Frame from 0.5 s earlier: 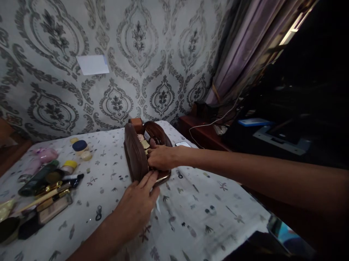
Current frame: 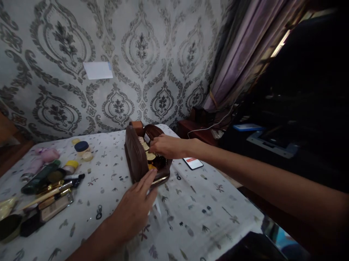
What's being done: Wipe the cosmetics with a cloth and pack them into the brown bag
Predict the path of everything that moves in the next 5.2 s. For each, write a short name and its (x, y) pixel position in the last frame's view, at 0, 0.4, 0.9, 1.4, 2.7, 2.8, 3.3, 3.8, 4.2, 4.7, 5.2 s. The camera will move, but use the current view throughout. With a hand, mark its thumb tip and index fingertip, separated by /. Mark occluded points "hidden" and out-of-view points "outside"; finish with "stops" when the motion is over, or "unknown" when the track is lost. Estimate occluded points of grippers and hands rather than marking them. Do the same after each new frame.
white cloth: (156, 206) (151, 228) (147, 231) (149, 231) (83, 195) (83, 194) (85, 197) (79, 196) (75, 197) (64, 192) (76, 196)
left hand: (142, 200)/(154, 195) (140, 219)/(151, 215) (138, 228)/(149, 221) (140, 229)/(152, 221) (83, 198)/(86, 192) (83, 197)/(86, 191) (86, 188)/(89, 192) (81, 186)/(85, 196) (79, 185)/(82, 196) (66, 185)/(73, 191) (78, 195)/(88, 187)
right hand: (160, 152)/(153, 156) (158, 159)/(157, 161) (161, 162)/(157, 164) (164, 135)/(156, 138) (82, 178)/(82, 177) (82, 177)/(83, 176) (84, 179)/(84, 178) (85, 159)/(88, 156) (77, 153)/(86, 143) (70, 151)/(80, 143) unknown

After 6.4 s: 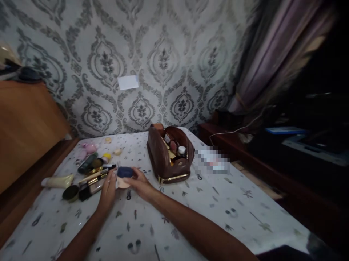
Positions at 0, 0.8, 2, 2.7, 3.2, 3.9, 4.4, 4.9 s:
cream jar with blue lid: (124, 177) (126, 176) (119, 179) (118, 181) (123, 174) (123, 173) (123, 175) (125, 179)
left hand: (114, 172)/(118, 169) (122, 178)/(120, 167) (114, 175)/(117, 169) (107, 172)/(117, 171) (116, 174)/(120, 170) (120, 177)/(119, 167) (117, 173)/(122, 180) (116, 174)/(118, 176)
right hand: (123, 180)/(125, 171) (124, 176)/(122, 173) (128, 172)/(123, 174) (124, 180)/(121, 171) (125, 176)/(127, 168) (128, 172)/(127, 164) (122, 182)/(128, 168) (123, 184)/(127, 170)

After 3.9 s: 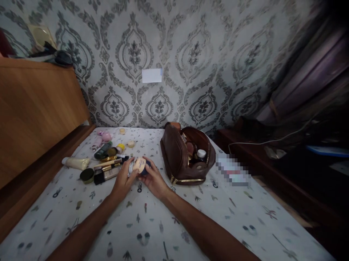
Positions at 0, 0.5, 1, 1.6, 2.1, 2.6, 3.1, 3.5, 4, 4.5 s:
white cloth: (131, 167) (130, 176) (131, 175) (127, 179) (134, 182) (141, 184) hidden hidden hidden hidden
cream jar with blue lid: (141, 166) (141, 167) (143, 172) (139, 173) (136, 177) (150, 170) (194, 185) (204, 189) (194, 125) hidden
left hand: (136, 168)/(135, 158) (135, 164)/(137, 172) (134, 165)/(133, 167) (135, 166)/(138, 167) (135, 166)/(134, 168) (146, 170)/(146, 175) (186, 157)/(190, 149) (185, 156)/(187, 148) stops
right hand: (146, 165)/(144, 158) (138, 174)/(145, 161) (138, 176)/(143, 163) (136, 178)/(141, 161) (138, 178)/(136, 167) (148, 177)/(153, 159) (192, 191)/(194, 169) (201, 196)/(204, 172) (192, 129)/(195, 119) unknown

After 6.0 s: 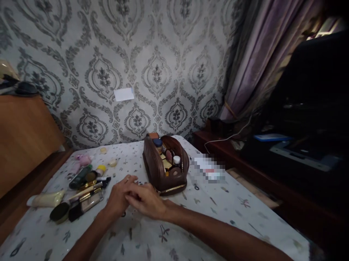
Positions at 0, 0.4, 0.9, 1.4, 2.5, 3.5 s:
dark green bottle: (80, 177) (80, 177) (81, 173) (80, 175) (102, 203) (102, 204)
left hand: (132, 190)/(140, 182) (107, 196)/(115, 189) (76, 178)/(76, 177) (76, 180)/(73, 183) (85, 191)/(85, 194) (87, 159)/(85, 158)
right hand: (128, 196)/(121, 196) (108, 189)/(107, 186) (105, 195)/(106, 192) (104, 198)/(104, 196) (106, 189)/(111, 191) (108, 186)/(110, 188)

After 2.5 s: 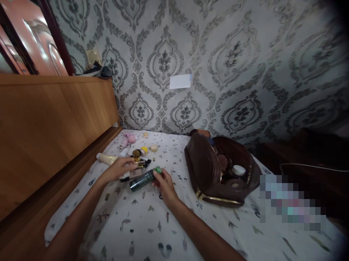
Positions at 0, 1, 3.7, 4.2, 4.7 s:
glass foundation bottle: (135, 173) (135, 173) (135, 173) (135, 173) (143, 174)
round pink container: (131, 138) (134, 139) (136, 145) stops
left hand: (136, 164)/(135, 167) (135, 138)/(133, 137) unknown
right hand: (154, 170)/(155, 173) (155, 168)/(154, 170) (154, 179)/(152, 171) (151, 180)/(148, 174) (149, 181)/(152, 166)

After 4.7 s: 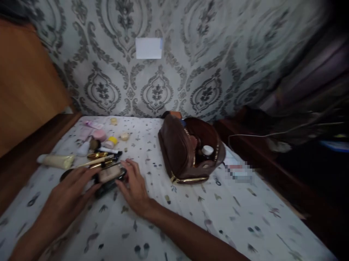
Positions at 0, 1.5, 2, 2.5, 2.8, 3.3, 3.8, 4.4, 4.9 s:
white cloth: hidden hidden hidden (131, 201) (140, 198) (141, 202) (134, 190) (115, 178) (125, 188)
dark green bottle: (108, 187) hidden (103, 205) stops
glass foundation bottle: (111, 173) (135, 198) (138, 195) (141, 192) (149, 185) (155, 190) (152, 190) (144, 187) (147, 188)
square black cap: hidden (145, 179) (174, 195) (179, 185) (187, 184) (185, 185) (161, 175) (123, 168) (138, 178)
right hand: (117, 182)/(120, 162) (148, 197)/(147, 203) (160, 198)/(166, 187) (179, 187)/(170, 179) (187, 178)/(172, 171) (178, 178)/(171, 177) (157, 187)/(152, 186) (143, 194)/(143, 197) (143, 193)/(140, 189)

